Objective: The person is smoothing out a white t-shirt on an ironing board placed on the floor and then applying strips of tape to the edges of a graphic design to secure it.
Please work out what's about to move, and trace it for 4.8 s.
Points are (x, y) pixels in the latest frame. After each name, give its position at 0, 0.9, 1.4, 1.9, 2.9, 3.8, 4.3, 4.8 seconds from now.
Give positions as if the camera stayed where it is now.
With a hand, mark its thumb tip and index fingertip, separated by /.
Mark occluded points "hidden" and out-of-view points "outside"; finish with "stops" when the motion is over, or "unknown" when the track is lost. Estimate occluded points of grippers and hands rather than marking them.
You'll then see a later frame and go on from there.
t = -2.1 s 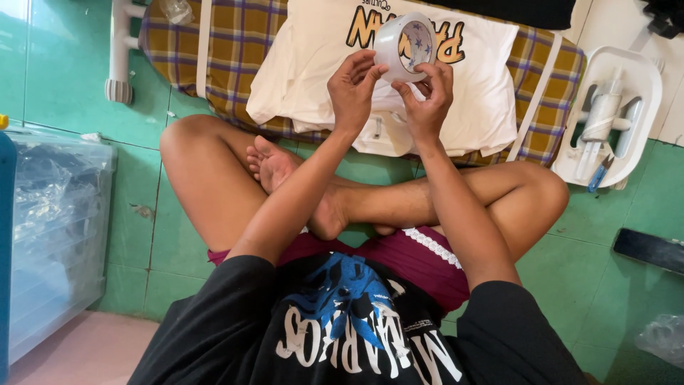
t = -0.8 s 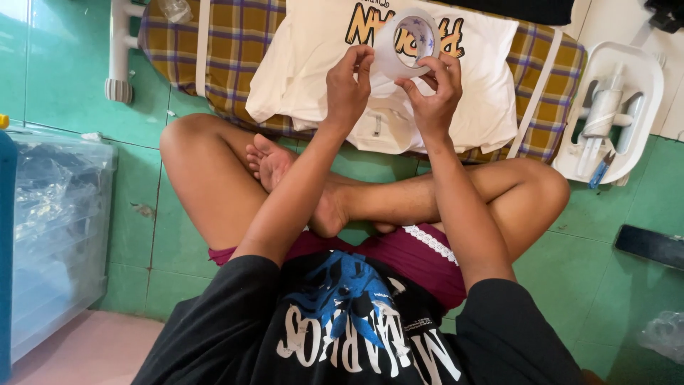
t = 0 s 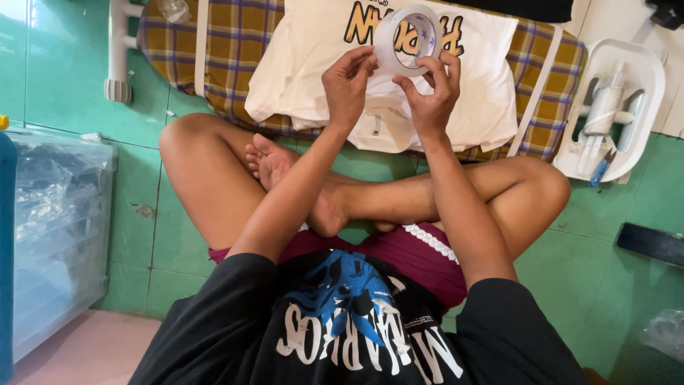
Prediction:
roll of clear tape: (408, 41) (409, 40) (407, 44) (400, 44) (391, 62) (396, 70) (392, 74) (388, 86)
left hand: (375, 59)/(373, 50) (379, 60)/(375, 48) (367, 55)/(370, 57) (371, 55)/(372, 54) (358, 57)/(368, 59) (362, 58)/(371, 60) (367, 67)/(379, 68) (362, 74)/(378, 74)
right hand: (395, 74)/(416, 64) (399, 73)/(420, 61) (395, 76)/(418, 65) (394, 75)/(414, 63) (381, 84)/(398, 84) (376, 90)/(396, 88) (378, 86)/(404, 59) (376, 88)/(383, 71)

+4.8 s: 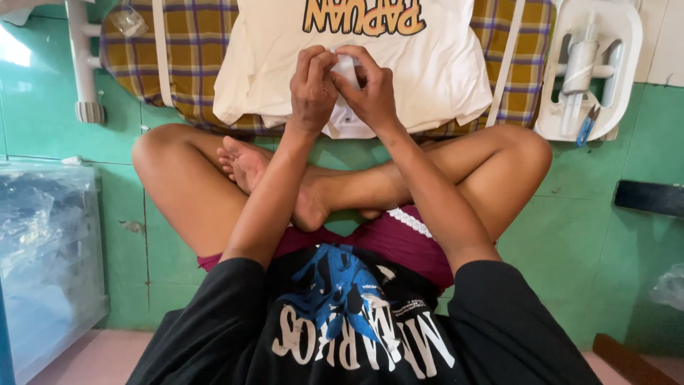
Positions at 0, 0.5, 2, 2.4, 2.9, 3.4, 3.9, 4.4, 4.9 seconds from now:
blue thread snips: (587, 126) (587, 126) (587, 126) (589, 121) (634, 79) (415, 52) (393, 46) (382, 50) (444, 29)
left hand: (316, 64)/(332, 62) (322, 48)/(332, 51) (357, 79)/(362, 52) (353, 73)/(355, 42) (357, 73)/(355, 39) (363, 85)/(365, 48) (363, 81)/(367, 42) (366, 83)/(369, 41) (367, 82)/(353, 20)
right hand: (333, 76)/(336, 58) (332, 79)/(335, 56) (473, 54)/(492, 14) (579, 122)/(596, 123) (621, 83)/(629, 70) (409, 58)/(407, 52) (384, 48)/(383, 44) (372, 53)/(374, 50) (442, 33)/(437, 21)

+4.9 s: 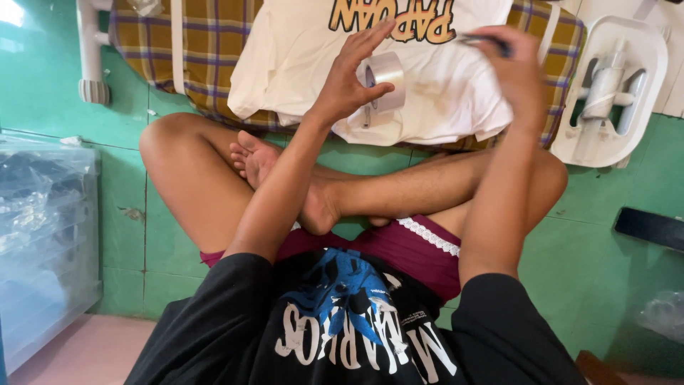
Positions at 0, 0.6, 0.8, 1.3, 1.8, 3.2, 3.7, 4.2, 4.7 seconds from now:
roll of clear tape: (385, 81) (382, 77) (382, 77) (394, 86) (395, 85) (200, 14) stops
blue thread snips: (484, 42) (598, 138) (597, 144) (594, 154) stops
small strip of clear tape: hidden hidden hidden (407, 37) (405, 48) outside (409, 7) (396, 26) (398, 23)
left hand: (396, 88)/(393, 23) (401, 96)/(376, 16) (397, 91)/(376, 17) (402, 99)/(394, 32) (408, 104)/(398, 36) (414, 53)/(408, 0) (412, 36)/outside (402, 32)/outside (395, 30)/outside
right hand: (480, 44)/(476, 32) (601, 145)/(607, 136) (602, 149)/(615, 140) (416, 82)/(417, 39) (408, 59)/(411, 60) outside (405, 8)/(409, 2) (395, 25)/(403, 8) (403, 21)/(405, 10)

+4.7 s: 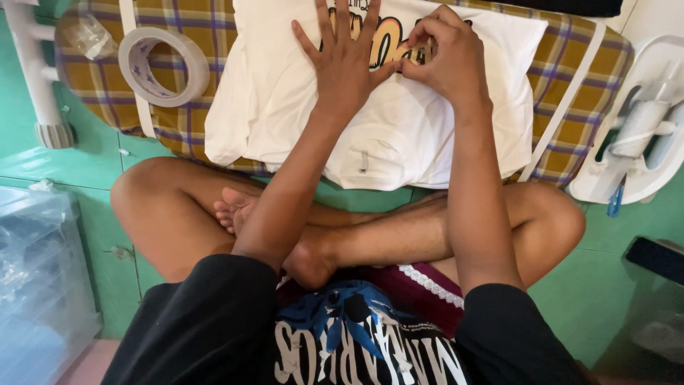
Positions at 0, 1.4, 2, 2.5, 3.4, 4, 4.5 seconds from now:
small strip of clear tape: (402, 62) (450, 27) (424, 35) (431, 36) (431, 22) (430, 11) (375, 52)
left hand: (399, 60)/outside (422, 85)/(419, 29) (416, 86)/(418, 75) (416, 87)/(414, 41) (387, 93)/(408, 54) (361, 63)/outside (377, 49)/outside
right hand: (409, 58)/(411, 48) (448, 31)/(459, 24) (436, 29)/(438, 32) (428, 35)/(436, 30) (499, 2)/outside (435, 11)/(441, 7) (380, 42)/(383, 39)

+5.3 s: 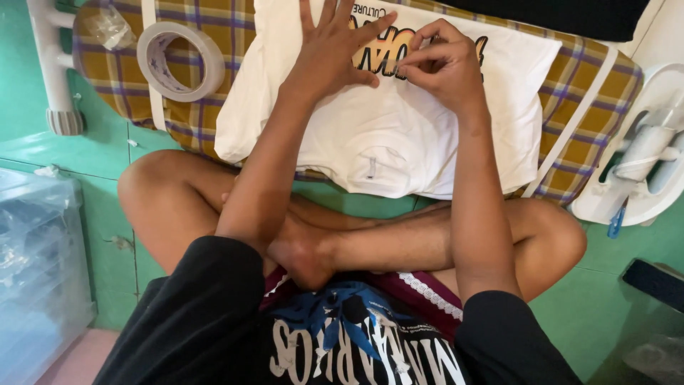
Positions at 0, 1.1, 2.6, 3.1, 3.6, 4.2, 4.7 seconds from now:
small strip of clear tape: (398, 67) (447, 45) (339, 59) (349, 89) (504, 49) (458, 42) (439, 63)
right hand: (396, 64)/(398, 60) (482, 42)/(470, 37) (345, 57)/(342, 55) (349, 89)/(350, 88) (501, 40)/(523, 41) (459, 42)/(471, 44) (443, 65)/(445, 61)

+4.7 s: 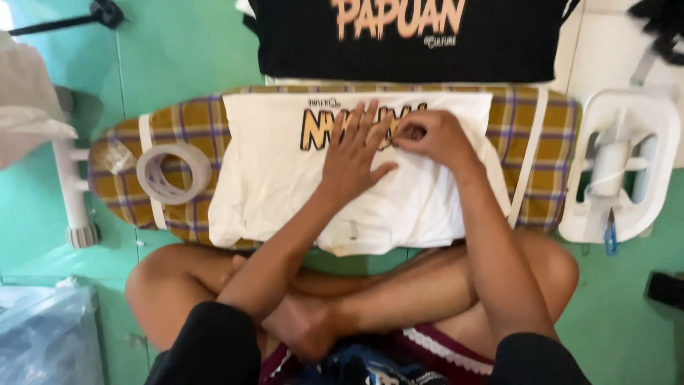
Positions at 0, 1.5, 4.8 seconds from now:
white printed t-shirt: (358, 171) (358, 171) (450, 74)
small strip of clear tape: (392, 136) (534, 119) hidden
left hand: (397, 160)/(389, 113) (333, 127)/(324, 94) unknown
right hand: (397, 137)/(397, 134) (525, 140)/(536, 123) outside

